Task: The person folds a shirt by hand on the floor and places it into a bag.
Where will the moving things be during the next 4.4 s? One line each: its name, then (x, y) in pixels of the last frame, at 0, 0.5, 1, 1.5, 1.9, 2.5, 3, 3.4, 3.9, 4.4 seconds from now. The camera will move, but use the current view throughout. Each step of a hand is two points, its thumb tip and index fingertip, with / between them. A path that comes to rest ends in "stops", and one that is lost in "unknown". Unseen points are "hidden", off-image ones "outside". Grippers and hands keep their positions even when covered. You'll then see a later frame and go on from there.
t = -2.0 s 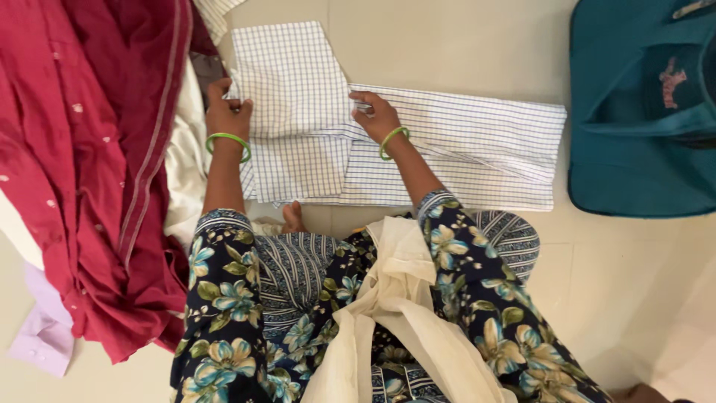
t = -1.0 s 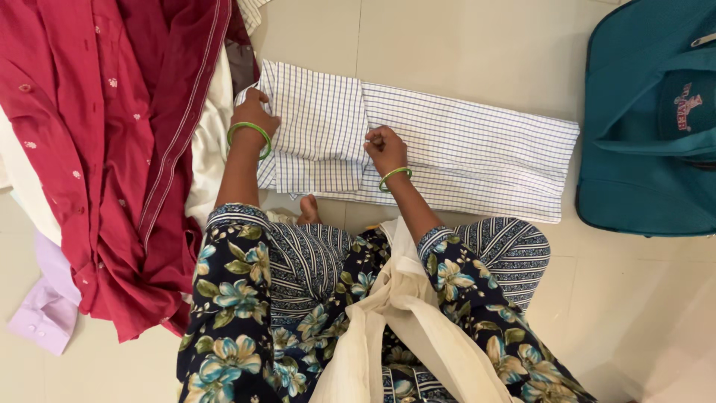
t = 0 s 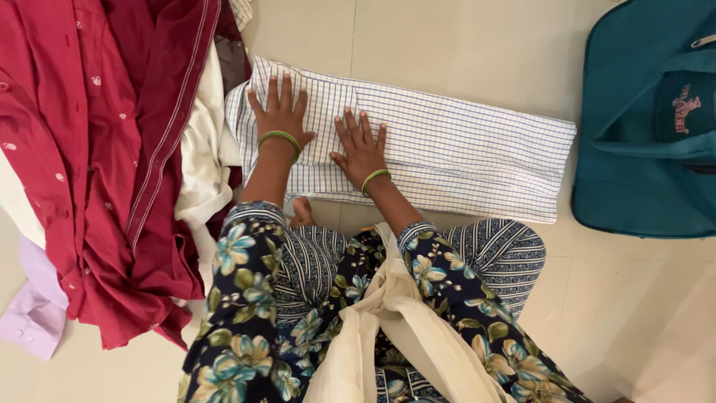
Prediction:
white checked shirt: (397, 143) (398, 149) (398, 148) (403, 118) (402, 120) (391, 121) (392, 117) (394, 118) (368, 105) (364, 100)
left hand: (314, 135)/(303, 89) (316, 142)/(301, 88) (371, 200)/(359, 150) (368, 162)/(366, 111) (382, 150)/(370, 104) (478, 203)/(484, 165) (478, 206)/(486, 171) (486, 198)/(484, 169) (424, 148)/(433, 147) (450, 159)/(406, 122)
right hand: (330, 153)/(337, 118) (334, 160)/(343, 122) (439, 178)/(451, 140) (495, 186)/(513, 152) (554, 202)/(572, 201) (533, 205)/(559, 207) (535, 202)/(548, 199) (538, 193)/(563, 180) (445, 148)/(466, 121) (487, 148)/(491, 133)

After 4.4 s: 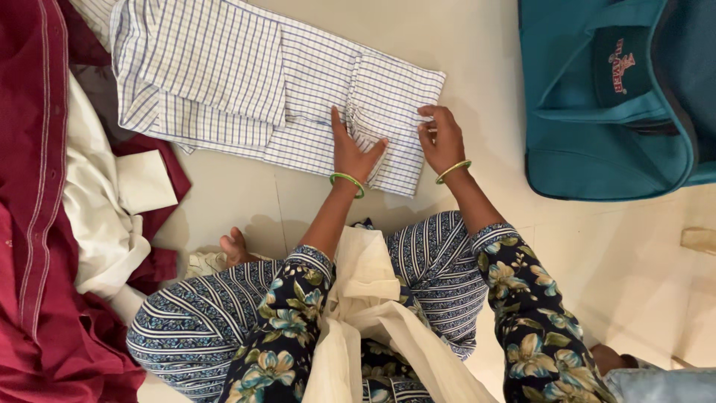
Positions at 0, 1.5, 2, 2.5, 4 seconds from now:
white checked shirt: (280, 92) (307, 91) (329, 88) (328, 76) (326, 93)
left hand: (386, 143)/(333, 108) (365, 176)/(370, 135) (308, 167)/(320, 143) (319, 203)/(320, 170) (282, 161)/(235, 131)
right hand: (421, 127)/(423, 110) (396, 161)/(397, 123) (369, 213)/(374, 170) (354, 207)/(349, 168) (395, 155)/(398, 141)

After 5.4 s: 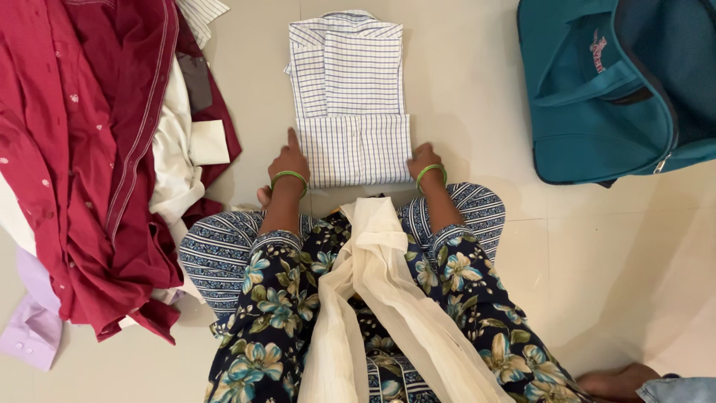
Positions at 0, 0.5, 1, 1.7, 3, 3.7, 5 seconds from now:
white checked shirt: (350, 101) (350, 102) (347, 100) (350, 104) (359, 155) (361, 147) (357, 148)
left hand: (302, 159)/(288, 127) (335, 166)/(335, 138) (350, 177)/(352, 146) (350, 186)/(347, 152) (322, 158)/(298, 144) (313, 159)/(292, 132) (348, 186)/(350, 155)
right hand: (409, 162)/(420, 152) (373, 165)/(375, 135) (360, 178)/(357, 147) (362, 198)/(355, 156) (408, 158)/(416, 146) (419, 151)/(427, 125) (374, 179)/(370, 149)

